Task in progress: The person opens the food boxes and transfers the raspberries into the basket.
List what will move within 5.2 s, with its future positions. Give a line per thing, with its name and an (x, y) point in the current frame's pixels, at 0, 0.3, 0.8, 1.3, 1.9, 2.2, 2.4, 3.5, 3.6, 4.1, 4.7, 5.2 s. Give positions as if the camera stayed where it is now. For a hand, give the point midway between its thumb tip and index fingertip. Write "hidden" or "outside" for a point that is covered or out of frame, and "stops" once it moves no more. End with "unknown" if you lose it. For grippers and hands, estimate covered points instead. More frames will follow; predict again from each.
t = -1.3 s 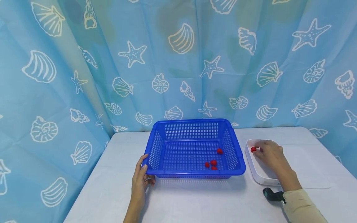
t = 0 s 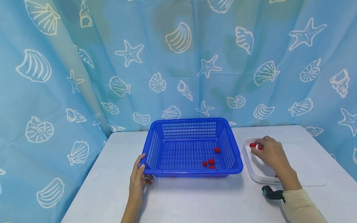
red raspberry: (253, 145) (252, 142) (245, 140) (239, 142) (220, 167) stops
right hand: (253, 145) (254, 143) (248, 140) (240, 142) (238, 142) (244, 140) (249, 138) (260, 142) (261, 142) (263, 146) (260, 147) (259, 148)

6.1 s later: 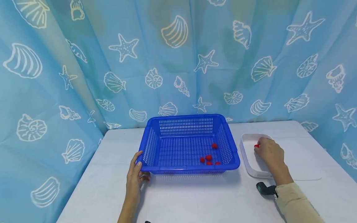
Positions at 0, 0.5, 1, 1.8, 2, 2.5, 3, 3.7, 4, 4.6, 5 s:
red raspberry: (257, 146) (258, 140) (253, 138) (245, 136) (243, 137) (239, 139) (233, 142) (221, 161) stops
right hand: (257, 147) (258, 140) (255, 138) (247, 136) (244, 137) (239, 138) (234, 141) (240, 137) (250, 134) (263, 136) (266, 140)

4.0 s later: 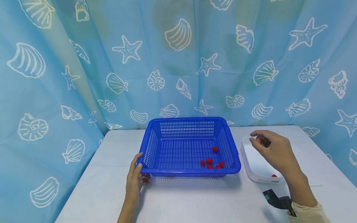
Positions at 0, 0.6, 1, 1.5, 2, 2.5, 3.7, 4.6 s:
right hand: (252, 137) (265, 139) (267, 144) (265, 145) (267, 147) (265, 149) (264, 152) (262, 148)

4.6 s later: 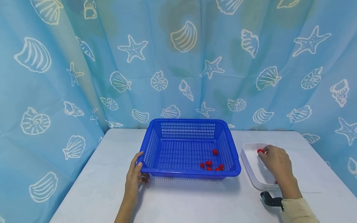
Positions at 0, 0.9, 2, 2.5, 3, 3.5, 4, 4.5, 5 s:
red raspberry: (261, 151) (257, 146) (246, 143) (241, 144) (234, 147) (214, 167) stops
right hand: (262, 152) (261, 147) (250, 143) (245, 144) (238, 147) (236, 147) (241, 145) (256, 141) (262, 144)

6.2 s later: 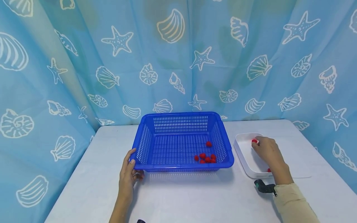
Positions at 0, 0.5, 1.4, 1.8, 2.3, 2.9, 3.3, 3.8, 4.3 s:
red raspberry: (254, 141) (254, 141) (253, 145) (253, 145) (250, 140) (240, 136) (234, 137) (228, 140) (193, 143)
right hand: (255, 141) (254, 144) (254, 145) (253, 147) (250, 140) (241, 137) (235, 138) (230, 141) (228, 141)

